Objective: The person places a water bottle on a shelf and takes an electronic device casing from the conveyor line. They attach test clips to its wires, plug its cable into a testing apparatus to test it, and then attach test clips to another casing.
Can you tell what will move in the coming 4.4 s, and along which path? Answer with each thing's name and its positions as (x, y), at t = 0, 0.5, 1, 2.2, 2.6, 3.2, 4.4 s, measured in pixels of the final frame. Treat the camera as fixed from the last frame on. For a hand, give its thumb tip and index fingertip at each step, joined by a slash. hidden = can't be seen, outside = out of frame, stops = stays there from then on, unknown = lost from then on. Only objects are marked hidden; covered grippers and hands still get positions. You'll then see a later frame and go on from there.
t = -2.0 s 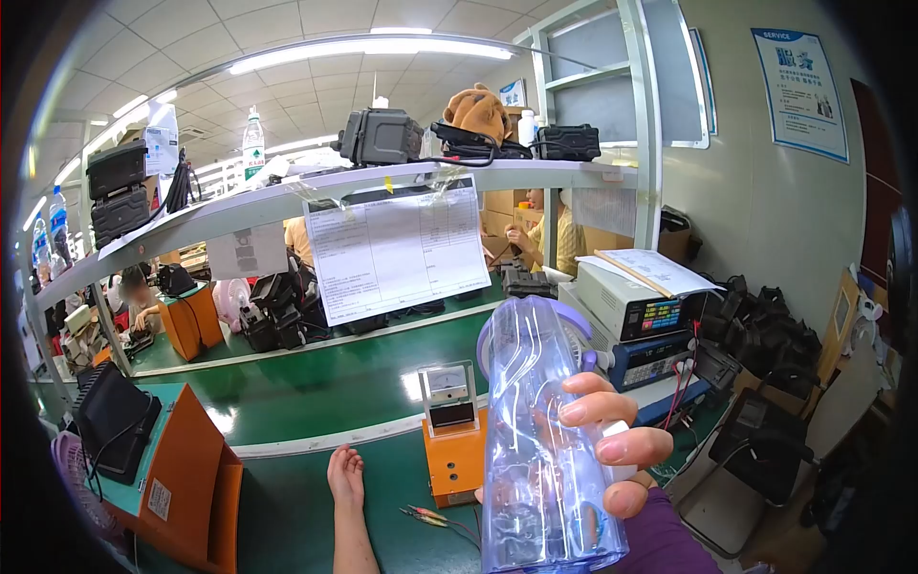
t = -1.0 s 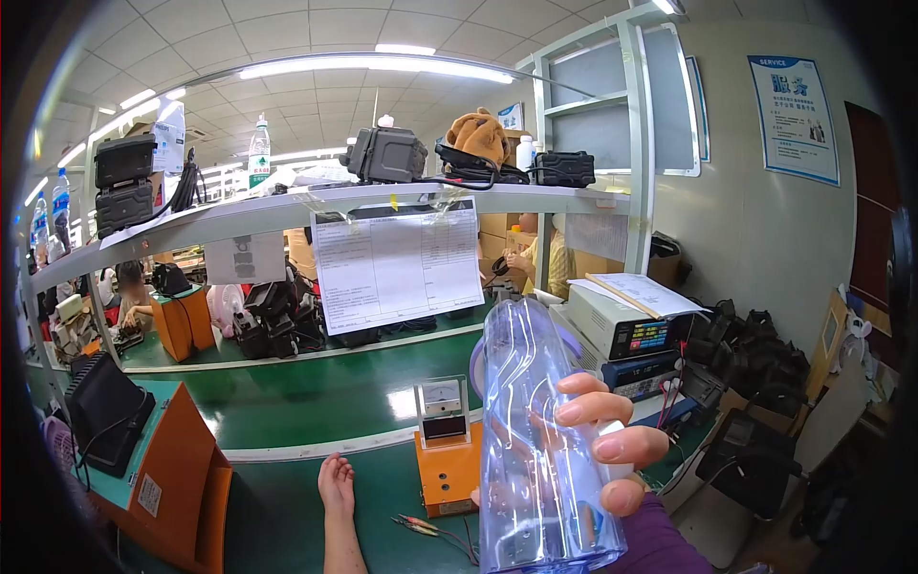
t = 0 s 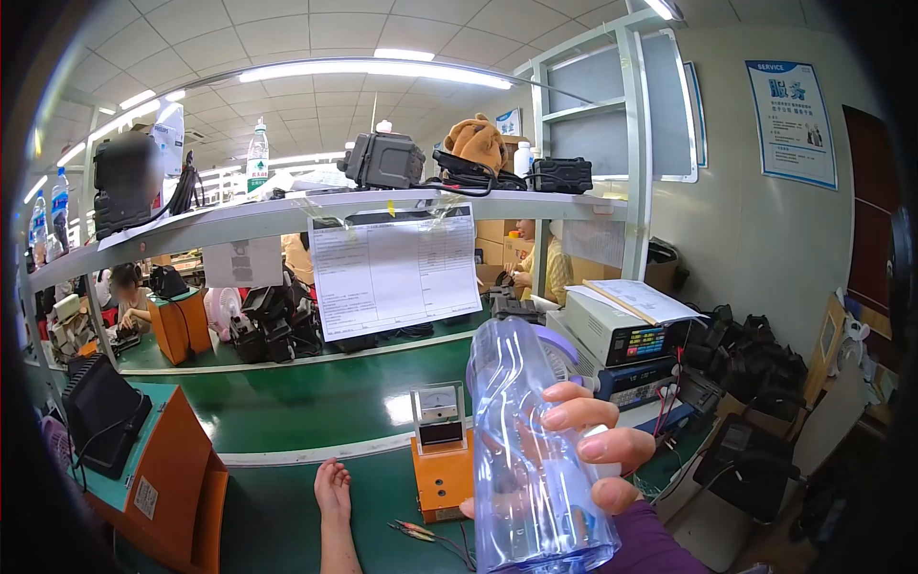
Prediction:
clear blue water bottle: (531, 448) (481, 520) (442, 563) (442, 553) (494, 544) (511, 546) (280, 146)
left hand: (328, 466)/(331, 460) (330, 446)/(344, 438) outside/(473, 544) outside/(481, 536) outside/(476, 521) outside/(508, 565) (288, 180)/(247, 156)
right hand: (473, 489)/(579, 496) (469, 566)/(461, 475) outside/(444, 541) (453, 567)/(436, 552) (504, 528)/(493, 508) (561, 506)/(534, 476) (476, 544)/(471, 533)

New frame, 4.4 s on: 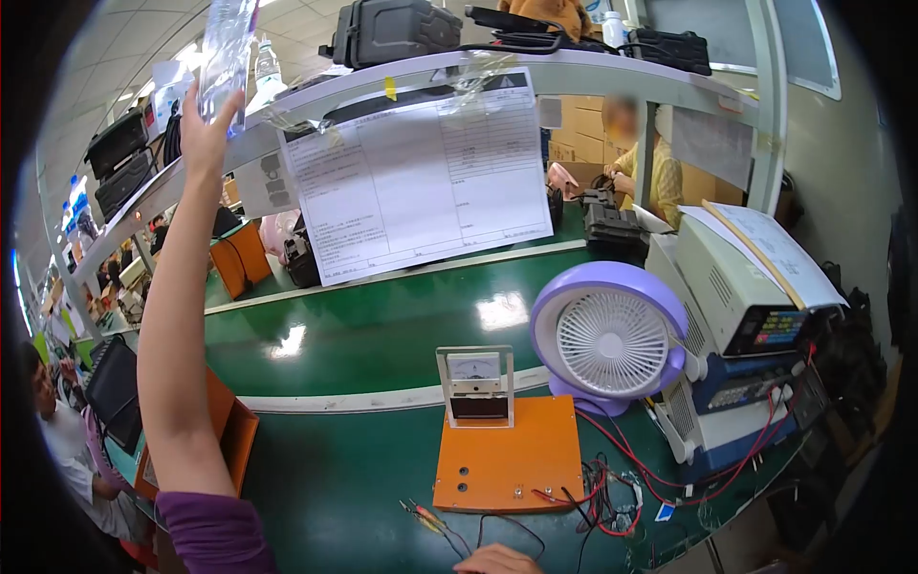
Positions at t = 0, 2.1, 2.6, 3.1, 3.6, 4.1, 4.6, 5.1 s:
red and yellow alligator test clips: (425, 517) hidden (383, 551) stops

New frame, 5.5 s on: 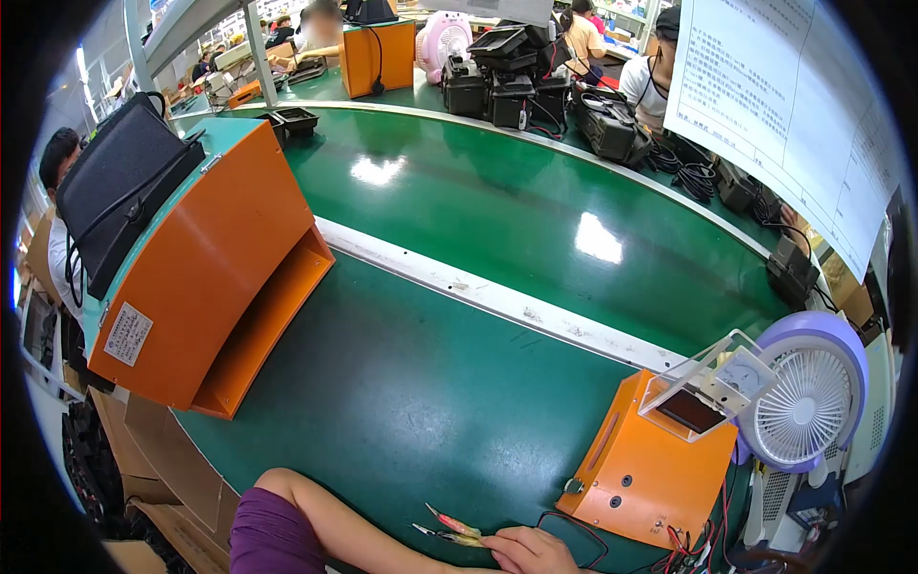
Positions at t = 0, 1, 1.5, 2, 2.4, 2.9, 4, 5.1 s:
red and yellow alligator test clips: (458, 530) (456, 531) (456, 532) (459, 530) (464, 519) (469, 514) (460, 528) (472, 510)

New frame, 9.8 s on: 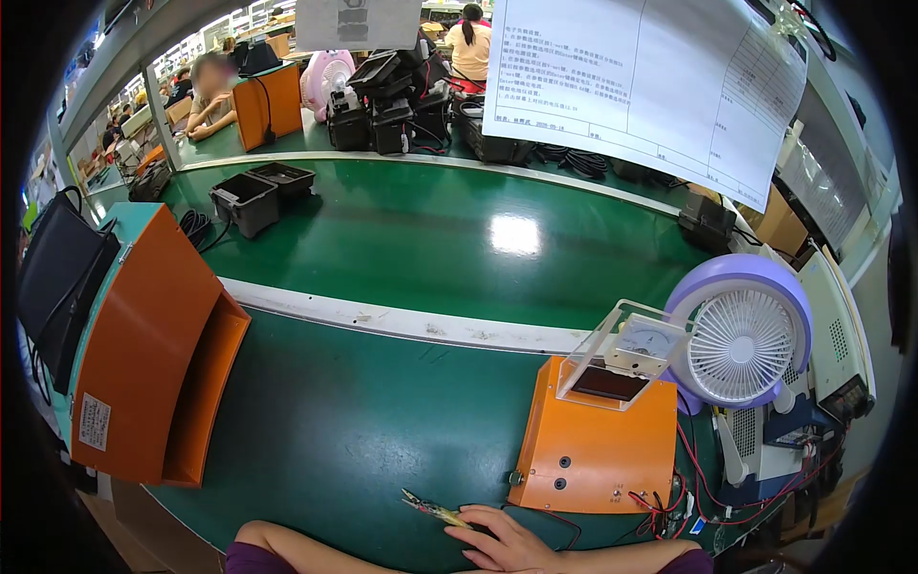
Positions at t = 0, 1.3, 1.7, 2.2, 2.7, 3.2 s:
red and yellow alligator test clips: (436, 511) (437, 510) (455, 531) outside outside (654, 553)
right hand: (474, 549)/(450, 530) (469, 547)/(452, 525) (471, 540)/(461, 527) outside outside (639, 572)/(636, 536)

